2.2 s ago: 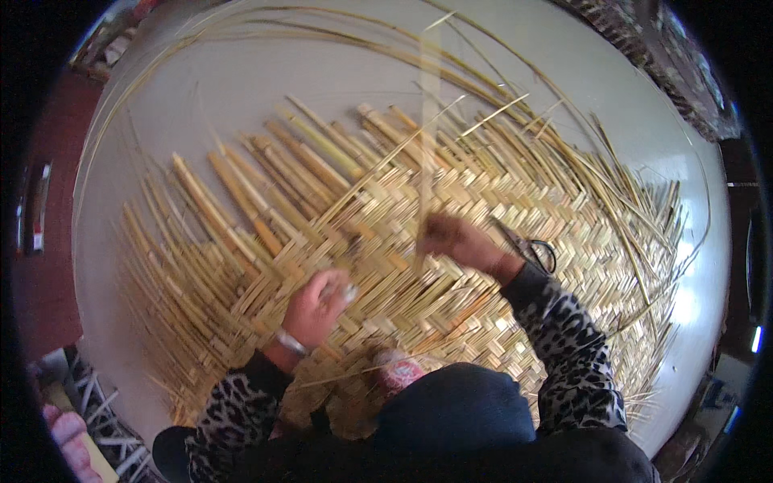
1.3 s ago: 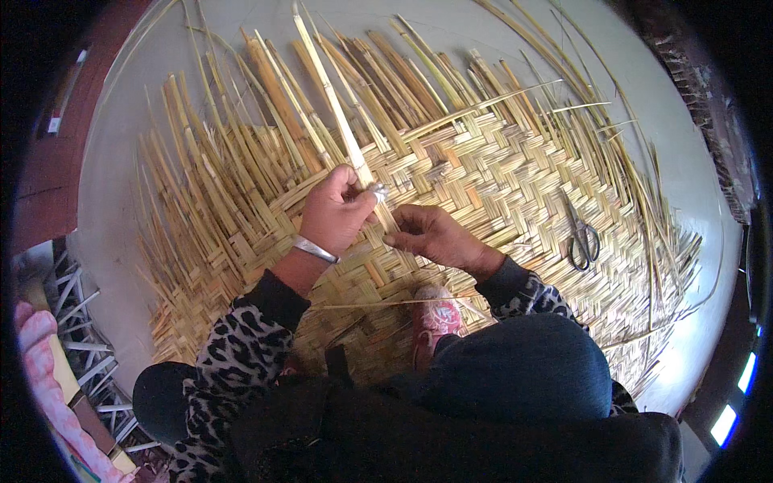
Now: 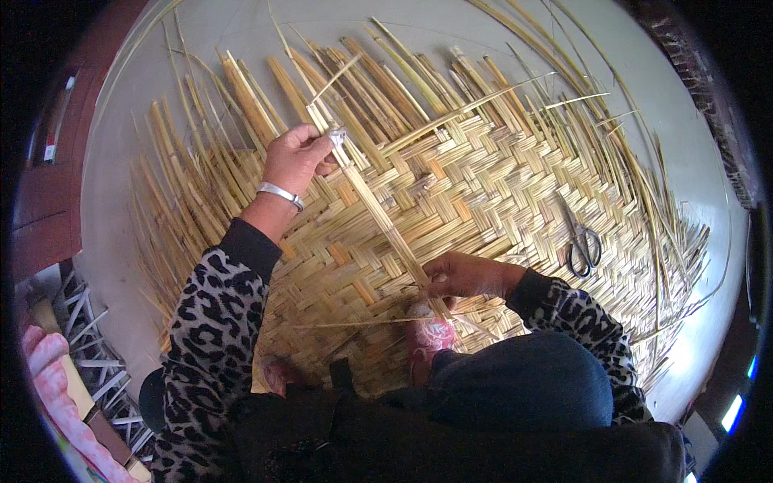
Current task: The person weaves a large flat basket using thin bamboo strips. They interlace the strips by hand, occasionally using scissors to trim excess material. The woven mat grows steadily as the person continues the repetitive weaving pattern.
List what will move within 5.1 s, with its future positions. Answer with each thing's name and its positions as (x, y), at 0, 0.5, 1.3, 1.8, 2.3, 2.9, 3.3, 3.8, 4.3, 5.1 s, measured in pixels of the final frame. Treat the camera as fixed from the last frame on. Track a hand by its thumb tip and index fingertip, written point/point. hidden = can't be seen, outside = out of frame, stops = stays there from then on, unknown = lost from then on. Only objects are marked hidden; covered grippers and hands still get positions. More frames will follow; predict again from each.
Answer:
wide bamboo strip with bent tip: (374, 211) (414, 131) (455, 58) (459, 58) (430, 54) (437, 61) (439, 60) (427, 57) (427, 57) (410, 56)
long narrow bamboo strip: (471, 107) (471, 107) (471, 107) (471, 107) (471, 107) (483, 100) (482, 96) (490, 90) (369, 67) (434, 55)
left hand: (335, 138)/(331, 144) (328, 88)/(328, 93) (431, 162)/(433, 148) (435, 161)/(431, 151) (414, 94)/(410, 97) (421, 104)/(420, 107) (426, 107)/(423, 112) (420, 132)/(410, 129) (404, 121)/(393, 126) (407, 133)/(403, 129)
right hand: (423, 293)/(427, 296) (445, 240)/(445, 238) (433, 123)/(441, 122) (433, 127)/(438, 125) (429, 131)/(435, 130) (475, 112)/(470, 119) (481, 98)/(472, 104) (482, 94)/(471, 93) (407, 93)/(411, 90) (411, 105)/(408, 101)

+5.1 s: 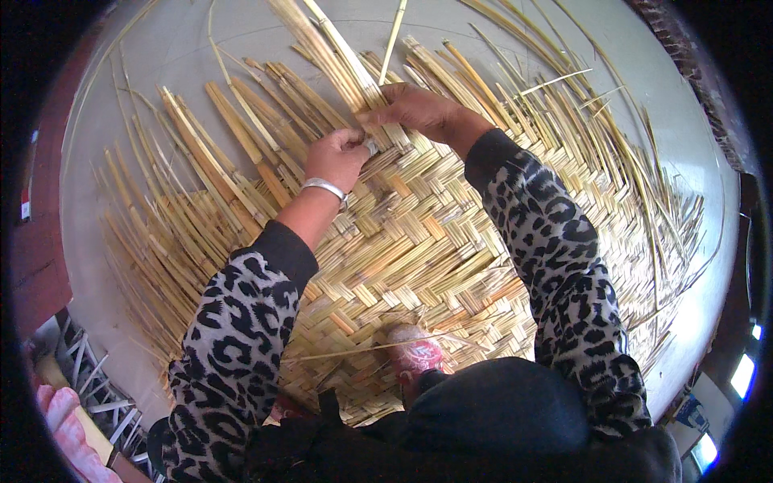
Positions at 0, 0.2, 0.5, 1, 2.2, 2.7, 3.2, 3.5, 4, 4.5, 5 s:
wide bamboo strip with bent tip: (350, 60) (337, 91) stops
long narrow bamboo strip: (391, 46) (435, 49) (481, 65) (474, 74) hidden hidden hidden hidden hidden hidden hidden
bunch of thin bamboo offcuts: hidden hidden hidden hidden (604, 390) (613, 388) (609, 404) (594, 401) (594, 404) (593, 391) (585, 388)
left hand: (365, 145)/(360, 140) (365, 146)/(363, 140) (358, 146)/(355, 135) (368, 199)/(367, 167) (324, 193)/(332, 166) (324, 193)/(327, 175) (320, 192)/(324, 175) (325, 194)/(328, 178) (325, 189)/(325, 175) stops
right hand: (362, 116)/(360, 109) (395, 96)/(387, 91) (421, 109)/(418, 103) (450, 101)/(446, 90) (549, 388)/(550, 391) (584, 359)/(575, 384) (577, 388)/(573, 387) (545, 383)/(537, 382) (555, 389)/(545, 390) (556, 376)/(544, 378) (566, 378)/(562, 377)

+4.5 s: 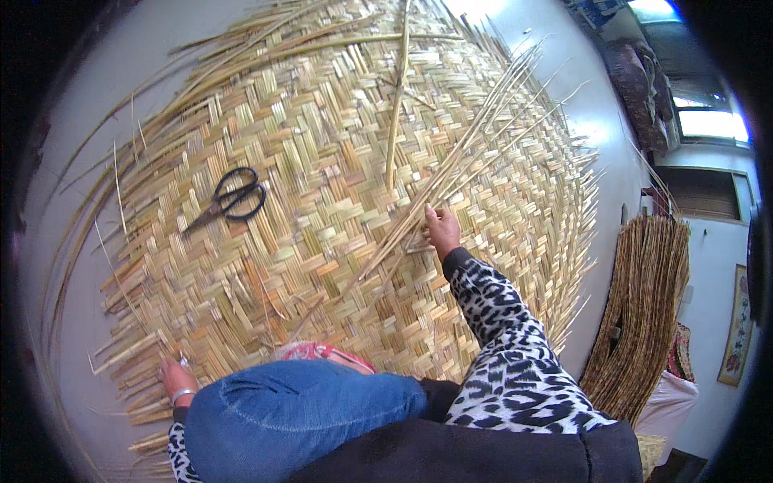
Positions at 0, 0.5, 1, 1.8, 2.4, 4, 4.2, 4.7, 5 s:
black-handled scissors: (227, 202) (227, 202) (227, 202) (227, 202) (239, 184) outside outside outside outside
bunch of thin bamboo offcuts: (457, 175) (441, 188) (440, 188) hidden hidden hidden hidden hidden hidden
left hand: (180, 367)/(172, 362) (180, 368)/(173, 362) (179, 366)/(174, 361) (192, 368)/(181, 362) (268, 379)/(261, 374) outside outside outside outside
right hand: (427, 208)/(430, 219) (435, 197)/(432, 201) (443, 198)/(441, 203) (307, 186)/(299, 176) (258, 178)/(256, 167) (279, 477)/(259, 472) (287, 478)/(269, 472) outside outside

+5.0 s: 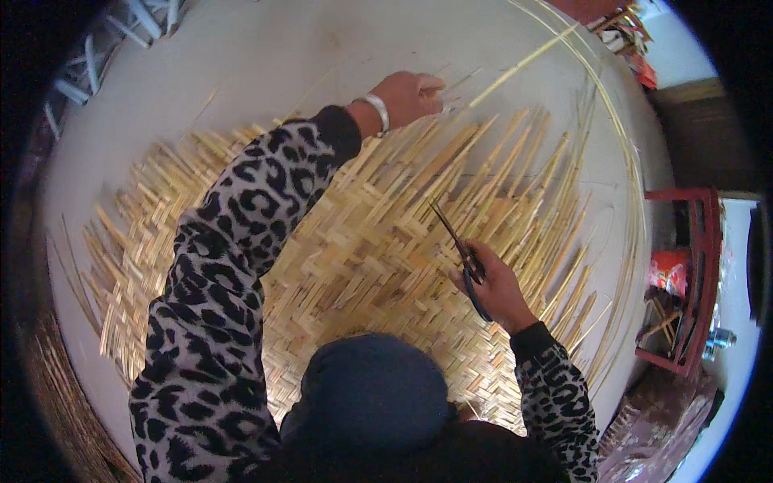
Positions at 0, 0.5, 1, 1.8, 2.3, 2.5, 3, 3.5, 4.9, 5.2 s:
black-handled scissors: (465, 257) (414, 278) (366, 268) (374, 249) (355, 248) (357, 250) (372, 289) (389, 314) (409, 280) (406, 276)
long slender bamboo offcut: hidden (72, 313) (72, 313) (132, 383) (134, 389) (119, 374) (69, 307) hidden hidden hidden
left hand: (437, 110)/(434, 98) (330, 357)/(333, 336) (297, 381)/(289, 363) (212, 428)/(207, 438) (187, 424)/(190, 426) (192, 416)/(190, 419) (200, 329)/(188, 321) (284, 242)/(281, 225) (354, 132)/(349, 134) (361, 129)/(356, 132)
right hand: (455, 278)/(467, 251) (423, 304)/(425, 279) (379, 293)/(375, 267) (403, 293)/(403, 268) (394, 274)/(396, 251) (387, 276)/(387, 253) (382, 312)/(382, 286) (397, 333)/(399, 308) (404, 294)/(415, 268) (399, 292)/(411, 264)

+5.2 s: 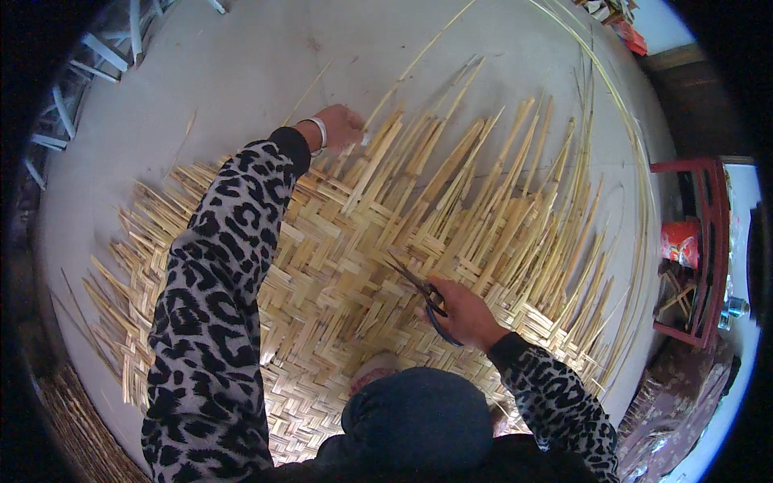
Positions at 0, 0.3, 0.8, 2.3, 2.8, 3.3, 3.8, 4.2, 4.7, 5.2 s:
black-handled scissors: (426, 295) (427, 301) (424, 303) (408, 334) (422, 377) stops
thin tapered bamboo strip: (399, 82) (389, 92) (402, 100) (463, 123) (599, 282) (688, 365) (659, 323) (656, 335) (656, 324) (634, 324)
left hand: (358, 141)/(353, 144) (345, 160)/(338, 163) (355, 152)/(351, 159) (424, 179)/(417, 177) (549, 309)/(541, 303) (659, 387)/(654, 378) (620, 339)/(620, 334) (638, 347)/(633, 338) (631, 336)/(624, 328) (591, 327)/(579, 323)
right hand: (422, 315)/(431, 283) (420, 322)/(430, 289) (417, 323)/(425, 291) (420, 341)/(423, 323) (608, 279)/(593, 276) (695, 370)/(690, 362) (651, 332)/(643, 328) (661, 339)/(657, 333) (657, 331)/(649, 325) (651, 332)/(639, 321)

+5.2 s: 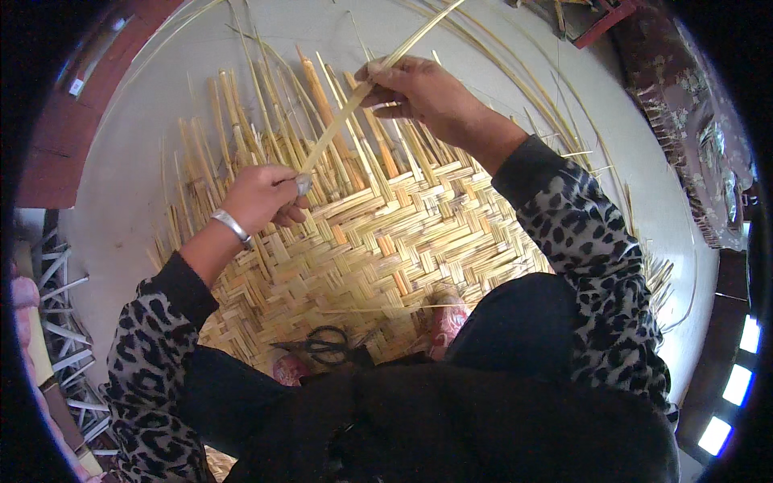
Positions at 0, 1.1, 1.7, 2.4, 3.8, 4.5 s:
thin tapered bamboo strip: (358, 97) (457, 148) (454, 156) (396, 141) (491, 152) (504, 148)
left hand: (305, 181)/(304, 190) (361, 180)/(361, 179) (361, 194)/(360, 184) (392, 170)/(388, 174) (411, 175)/(412, 163) (438, 152)/(431, 159)
right hand: (371, 69)/(358, 85) (415, 158)/(406, 159) (413, 170)/(408, 171) (405, 153)/(408, 142) (460, 157)/(457, 153) (455, 137)/(455, 131)

